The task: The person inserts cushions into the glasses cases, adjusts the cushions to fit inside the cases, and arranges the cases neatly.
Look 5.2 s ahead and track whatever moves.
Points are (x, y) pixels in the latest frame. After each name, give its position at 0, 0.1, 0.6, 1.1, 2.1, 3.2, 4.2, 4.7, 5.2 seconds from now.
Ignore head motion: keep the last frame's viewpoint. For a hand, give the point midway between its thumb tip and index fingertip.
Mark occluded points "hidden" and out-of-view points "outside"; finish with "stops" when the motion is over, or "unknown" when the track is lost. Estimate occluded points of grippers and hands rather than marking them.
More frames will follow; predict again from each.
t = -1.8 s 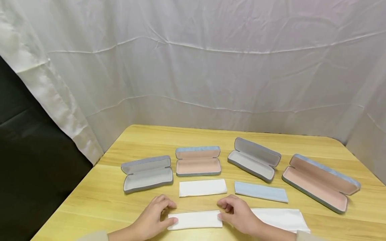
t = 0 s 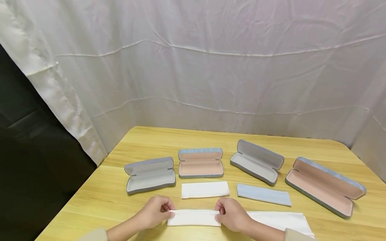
white folded cloth: (194, 218) (194, 218) (192, 204) (183, 192) (153, 178) (150, 181) stops
left hand: (175, 215) (175, 215) (173, 203) (164, 190) (136, 177) (134, 181) (130, 168) (132, 179) (134, 183)
right hand: (218, 216) (218, 216) (214, 199) (204, 187) (174, 173) (171, 175) (169, 157) stops

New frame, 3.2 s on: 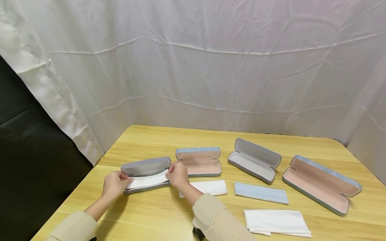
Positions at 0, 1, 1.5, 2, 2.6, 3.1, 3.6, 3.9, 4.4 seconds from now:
left hand: (131, 181) (127, 167) (129, 179) (131, 182) stops
right hand: (168, 175) (167, 156) (162, 155) (164, 156) (163, 159) (161, 163) (161, 165) (159, 165) (159, 168)

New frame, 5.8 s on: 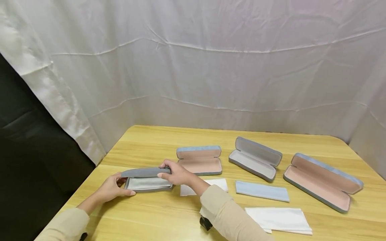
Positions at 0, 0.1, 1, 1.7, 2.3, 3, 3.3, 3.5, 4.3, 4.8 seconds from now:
left hand: (135, 186) (135, 186) (134, 187) (135, 185) (135, 186) (135, 185) (135, 185) (136, 180) (170, 178) (192, 184)
right hand: (160, 173) (160, 173) (159, 174) (160, 180) (160, 180) (169, 175) (180, 176) (189, 177) (217, 179) (221, 178)

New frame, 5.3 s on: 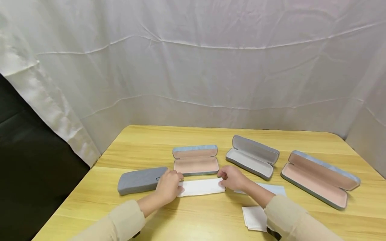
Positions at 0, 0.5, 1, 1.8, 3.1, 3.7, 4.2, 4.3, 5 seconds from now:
white folded cloth: (202, 187) (199, 188) (203, 178) (196, 166) stops
left hand: (184, 185) (183, 187) (185, 182) (180, 164) (180, 163) (180, 165) stops
right hand: (220, 181) (221, 183) (223, 170) (218, 161) (215, 159) (217, 160) (223, 152) (223, 149) (214, 147)

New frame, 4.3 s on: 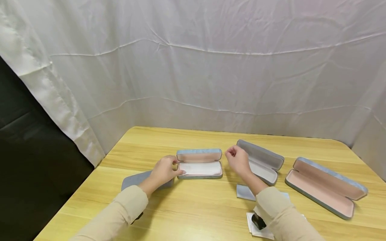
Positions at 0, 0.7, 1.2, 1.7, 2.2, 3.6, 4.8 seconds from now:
white folded cloth: (200, 169) (200, 169) (204, 171) (208, 172) (209, 172) (206, 175) (206, 176)
blue glasses case with pink lining: (200, 163) (200, 163) (204, 165) (209, 166) (209, 166) (206, 169) (207, 172)
left hand: (183, 170) (184, 170) (188, 173) (194, 172) (195, 173) (191, 176) (190, 177)
right hand: (227, 153) (218, 151) (222, 152) (226, 154) (226, 155) (220, 155) (218, 163)

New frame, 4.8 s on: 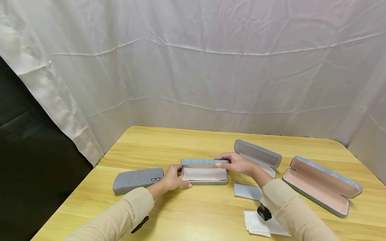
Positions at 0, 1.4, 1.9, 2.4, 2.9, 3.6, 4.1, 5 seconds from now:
blue glasses case with pink lining: (204, 171) (204, 171) (205, 172) (205, 173) (205, 172) (202, 172) (198, 170) (196, 169)
left hand: (189, 176) (190, 178) (189, 181) (190, 180) (189, 176) (186, 174) (182, 170) (212, 170)
right hand: (216, 162) (216, 166) (217, 166) (217, 170) (217, 173) (212, 172) (207, 169) (224, 168)

